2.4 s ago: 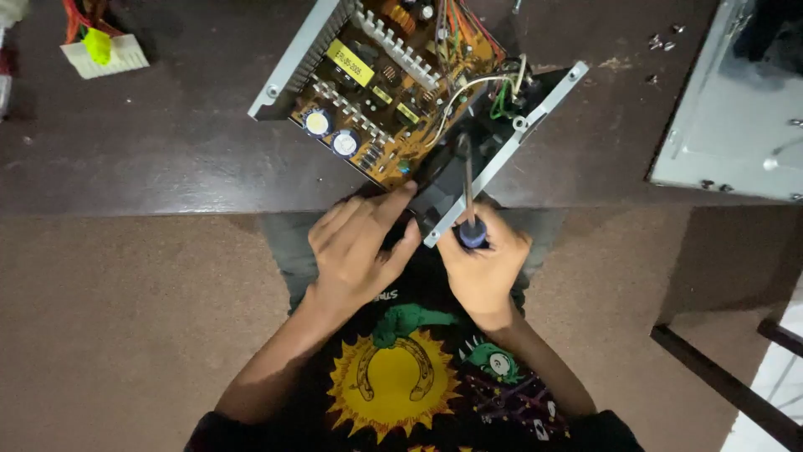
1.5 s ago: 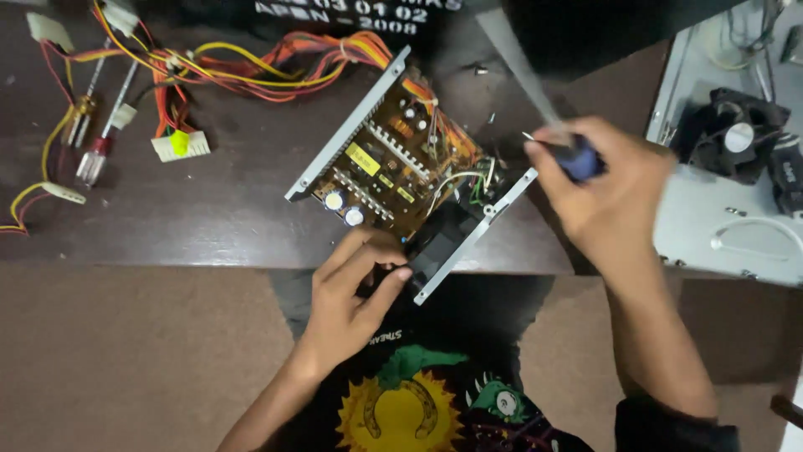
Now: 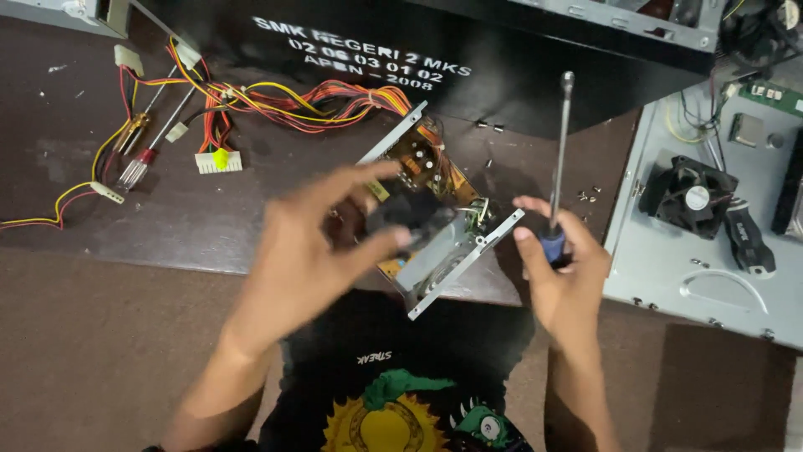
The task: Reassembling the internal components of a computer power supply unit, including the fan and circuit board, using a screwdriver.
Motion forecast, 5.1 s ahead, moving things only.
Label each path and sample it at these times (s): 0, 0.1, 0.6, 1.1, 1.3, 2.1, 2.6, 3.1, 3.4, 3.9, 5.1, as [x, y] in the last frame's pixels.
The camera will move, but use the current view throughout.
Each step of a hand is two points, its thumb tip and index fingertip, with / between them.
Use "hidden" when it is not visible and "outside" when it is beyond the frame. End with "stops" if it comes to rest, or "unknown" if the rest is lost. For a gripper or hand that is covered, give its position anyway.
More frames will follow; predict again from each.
blue-handled screwdriver: [557, 188] [545, 188] [528, 223] [504, 337] [485, 328] [496, 343] [501, 347] [496, 348] [507, 343] [507, 347] [517, 347]
open power supply unit with wires: [420, 211] [418, 211] [393, 210] [379, 201] [388, 210] [381, 210] stops
black fan with blue and white label: [408, 220] [398, 210] [362, 194] stops
left hand: [402, 239]/[395, 169] [390, 189]/[384, 155] [452, 310]/[438, 283] [405, 259]/[418, 255] [415, 262]/[425, 246] [413, 258]/[419, 259] [413, 256]/[421, 257] [428, 254]/[428, 250] [414, 254]/[425, 258] stops
right hand: [520, 227]/[522, 201] [510, 231]/[512, 206] [501, 263]/[509, 236] [501, 369]/[498, 340] [491, 366]/[485, 341] [519, 382]/[492, 381] [521, 389]/[505, 379] [504, 393]/[503, 386] [515, 384]/[527, 370] [515, 380]/[528, 369] [516, 373]/[533, 365]

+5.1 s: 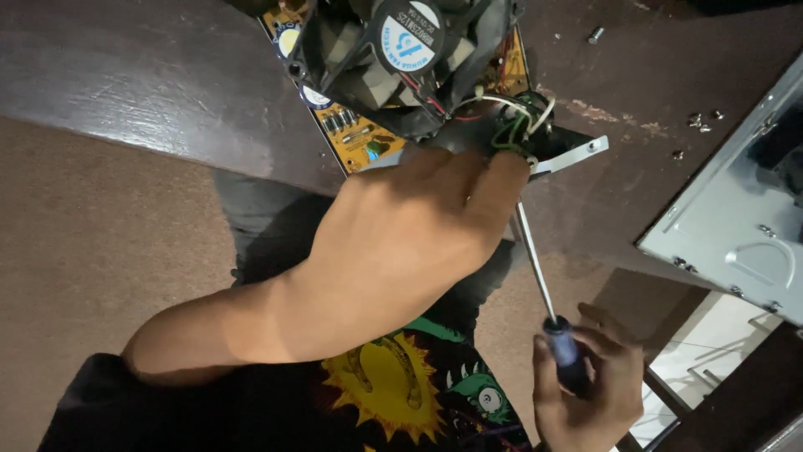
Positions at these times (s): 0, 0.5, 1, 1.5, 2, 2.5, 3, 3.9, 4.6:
blue-handled screwdriver: [547, 301] [554, 300] [556, 295] [556, 304] [600, 280] [725, 209] [714, 230] [759, 169] [739, 164]
open power supply unit with wires: [420, 85] [418, 84] [419, 84] [419, 84] [417, 77] [436, 109] [431, 108] stops
left hand: [451, 171]/[480, 188] [436, 179]/[480, 187] [462, 164]/[483, 173] [453, 169]/[479, 189] [489, 196]/[510, 179] [527, 240]/[552, 201] [539, 237]/[556, 190] [535, 237]/[559, 190] [535, 242]/[557, 200]
right hand: [542, 334]/[561, 323] [540, 336]/[588, 339] [567, 342]/[574, 320] [557, 323]/[592, 327] [539, 251]/[530, 234] [543, 203]/[544, 208] [545, 201]/[546, 202] [546, 199]/[552, 200] [542, 196]/[544, 202]

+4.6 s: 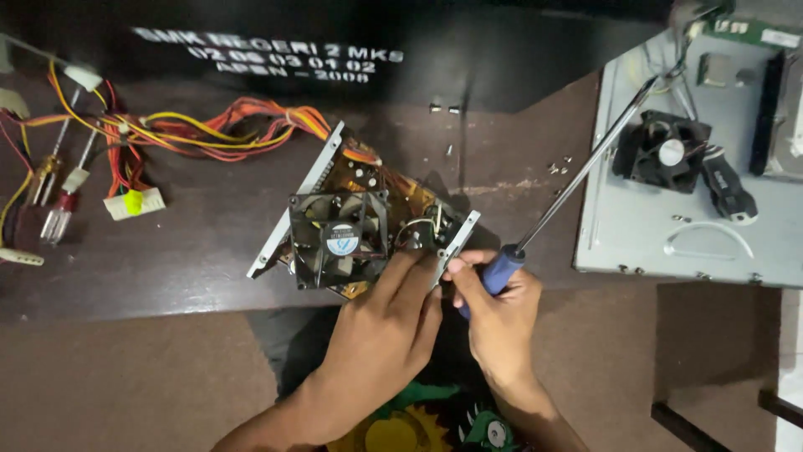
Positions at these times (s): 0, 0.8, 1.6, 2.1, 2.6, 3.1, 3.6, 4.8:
blue-handled screwdriver: [562, 198] [576, 227] [591, 199] [601, 140] [710, 271] [723, 301] [704, 296] [510, 322]
open power supply unit with wires: [361, 232] [361, 232] [364, 231] [338, 232] [342, 246] [342, 246] [342, 246] [346, 231]
left hand: [436, 294]/[439, 262] [436, 292]/[439, 259] [439, 289]/[439, 253] [400, 301]/[406, 282] [449, 184]/[464, 190] [442, 135]/[480, 140] [463, 144]/[496, 157] [432, 253]/[430, 253]
right hand: [453, 261]/[457, 264] [453, 258]/[456, 258] [455, 257]/[461, 257] [508, 185]/[518, 177] [587, 270]/[589, 279] [618, 293]/[621, 300] [612, 311]/[608, 312] [531, 355]/[511, 345]

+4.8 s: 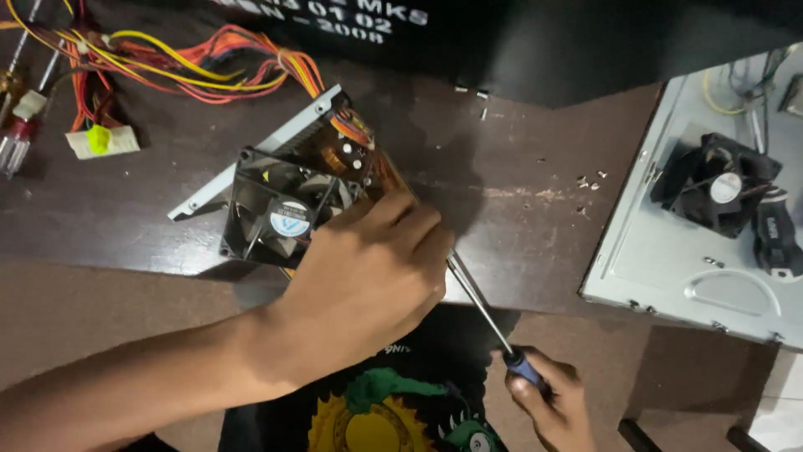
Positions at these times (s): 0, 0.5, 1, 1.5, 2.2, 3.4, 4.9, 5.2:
blue-handled screwdriver: [498, 333] [518, 339] [510, 341] [512, 361] [509, 341] [520, 354] [527, 349] [528, 353]
left hand: [425, 258]/[422, 258] [423, 255]/[422, 263] [425, 257]/[428, 245] [419, 235]/[421, 257] [443, 240]/[430, 239] stops
right hand: [513, 373]/[495, 356] [528, 375]/[537, 369] [516, 378]/[540, 382] [533, 393]/[516, 418] [531, 366]/[527, 356] [540, 392]/[559, 380] [557, 379]/[541, 386] [538, 379]/[583, 361]

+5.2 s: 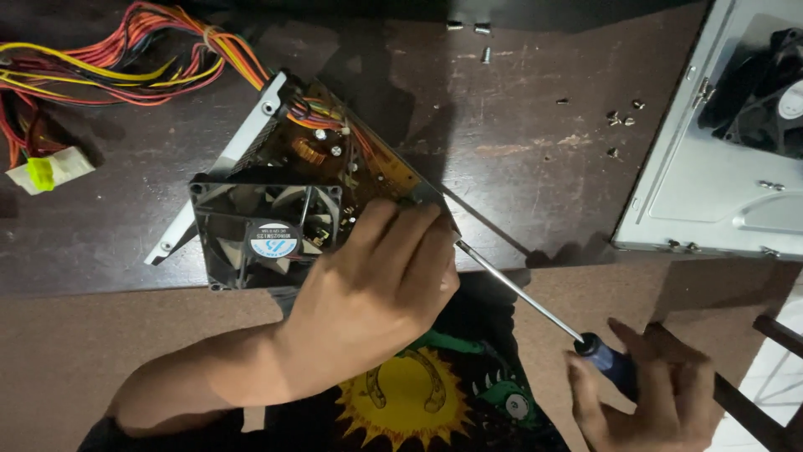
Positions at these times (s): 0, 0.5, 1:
right hand: [569, 347]/[617, 324] [595, 354]/[586, 338] [581, 338]/[605, 343]

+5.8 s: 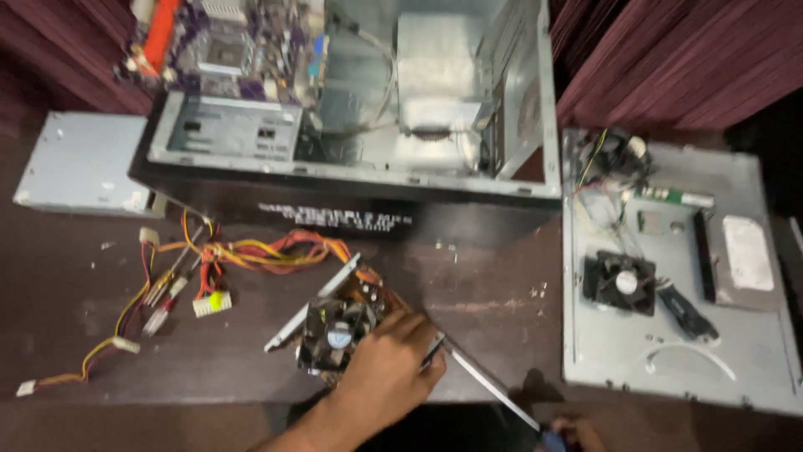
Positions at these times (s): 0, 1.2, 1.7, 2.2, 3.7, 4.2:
blue-handled screwdriver: hidden [490, 308] [499, 304] [501, 298] [498, 444] [491, 435]
left hand: [437, 355]/[430, 338] [434, 356]/[429, 343] [440, 353]/[434, 346] [443, 348]/[438, 341] [408, 388]/[422, 358] [408, 401]/[423, 341]

